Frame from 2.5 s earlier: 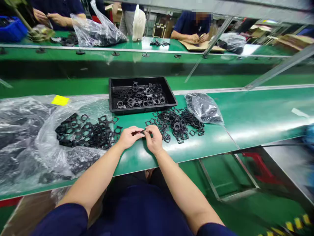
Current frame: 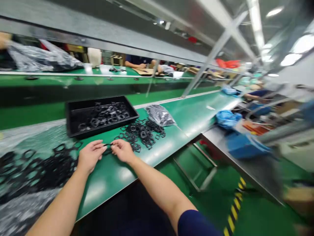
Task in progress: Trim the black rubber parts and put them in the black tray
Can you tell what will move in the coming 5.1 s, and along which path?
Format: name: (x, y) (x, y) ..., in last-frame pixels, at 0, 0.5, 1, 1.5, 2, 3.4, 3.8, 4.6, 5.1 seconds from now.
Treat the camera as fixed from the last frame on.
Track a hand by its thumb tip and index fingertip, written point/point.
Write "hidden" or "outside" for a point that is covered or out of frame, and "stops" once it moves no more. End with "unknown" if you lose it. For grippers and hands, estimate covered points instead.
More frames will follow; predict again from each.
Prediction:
black rubber ring frame: (107, 149) (104, 141) (106, 142) (107, 141) (108, 143) (113, 121) hidden hidden hidden
left hand: (108, 147)/(103, 141) (103, 141)/(104, 140) (106, 142)/(107, 141) (106, 141)/(106, 139) (106, 142)/(107, 141) (108, 144)/(109, 143) (108, 145)/(108, 144) (101, 142)/(104, 141) (81, 145)/(78, 146)
right hand: (112, 147)/(111, 145) (107, 140)/(106, 139) (108, 139)/(107, 140) (107, 141)/(109, 139) (107, 141)/(108, 140) (111, 124)/(110, 120) (123, 139)/(123, 140) (106, 136)/(103, 134) (106, 137)/(104, 131)

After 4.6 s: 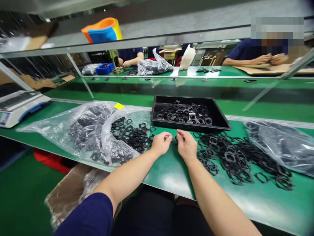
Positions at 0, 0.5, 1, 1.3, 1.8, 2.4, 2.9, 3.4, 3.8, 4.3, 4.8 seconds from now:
black rubber ring frame: (152, 129) (153, 129) (178, 133) (176, 133) (178, 134) (175, 136) stops
left hand: (171, 137)/(173, 137) (155, 130)/(152, 131) (180, 137)/(179, 128) (179, 140)/(176, 130) (177, 138)/(177, 130) (174, 139)/(177, 132) (176, 141)/(178, 134) (175, 139)/(179, 133) (174, 139)/(178, 133) (177, 133)/(176, 135) (175, 132)/(174, 134)

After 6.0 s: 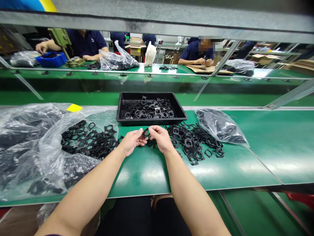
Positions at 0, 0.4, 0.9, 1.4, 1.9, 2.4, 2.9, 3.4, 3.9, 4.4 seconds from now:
left hand: (143, 129)/(147, 134) (142, 129)/(146, 133) (143, 130)/(147, 134) (146, 134)/(149, 136) stops

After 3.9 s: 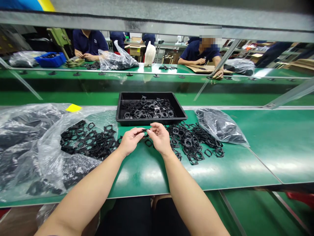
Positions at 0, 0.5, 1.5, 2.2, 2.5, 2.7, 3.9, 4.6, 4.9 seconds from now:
left hand: (145, 134)/(146, 130) (145, 134)/(144, 129) (145, 135)/(144, 128) (143, 132)/(140, 127) (143, 132)/(140, 128) (144, 133)/(140, 128) (143, 135)/(143, 130) (142, 132)/(137, 125) (143, 135)/(139, 128)
right hand: (148, 130)/(149, 127) (147, 132)/(145, 131) (147, 131)/(147, 133) (147, 133)/(145, 129) (147, 132)/(144, 131) (148, 132)/(145, 132) (149, 127)/(148, 129) (146, 132)/(146, 132) (147, 134)/(148, 136)

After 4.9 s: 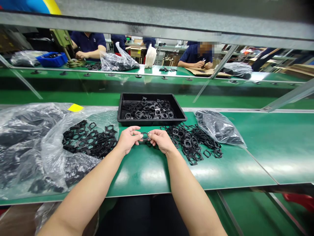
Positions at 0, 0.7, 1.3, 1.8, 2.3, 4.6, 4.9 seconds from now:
black rubber ring frame: (121, 140) (121, 140) (121, 140) (120, 136) (125, 126) (142, 132) (146, 131)
left hand: (144, 136)/(139, 128) (144, 137)/(143, 134) (146, 140)/(148, 135) unknown
right hand: (147, 134)/(149, 137) (147, 142)/(147, 138) (147, 130)/(147, 128) (119, 144)/(119, 141) (125, 124)/(128, 122) (144, 127)/(146, 128) (150, 128)/(151, 127)

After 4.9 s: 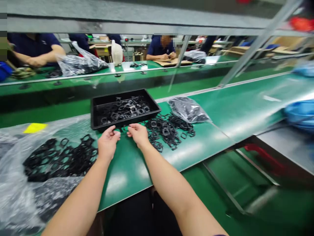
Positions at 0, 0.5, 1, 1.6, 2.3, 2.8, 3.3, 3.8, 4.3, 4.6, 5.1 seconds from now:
black rubber ring frame: (123, 131) (120, 132) (116, 135) (117, 135) (117, 135) (117, 135) (117, 136) (116, 135) (117, 135) (117, 136) (119, 137)
left hand: (120, 133)/(114, 126) (118, 134)/(115, 128) (122, 136)/(120, 129) (122, 138)/(119, 130) (122, 138)/(121, 130) (116, 131)/(118, 132) (115, 131)/(113, 129) (115, 131)/(114, 129) (116, 130)/(120, 133) stops
right hand: (127, 127)/(128, 126) (123, 127)/(125, 125) (118, 133)/(120, 130) (120, 134)/(121, 129) (120, 134)/(120, 129) (120, 133)/(121, 130) (119, 134)/(120, 130) (120, 134)/(118, 130) (119, 131)/(120, 129) (119, 133)/(120, 133) (119, 131)/(122, 131)

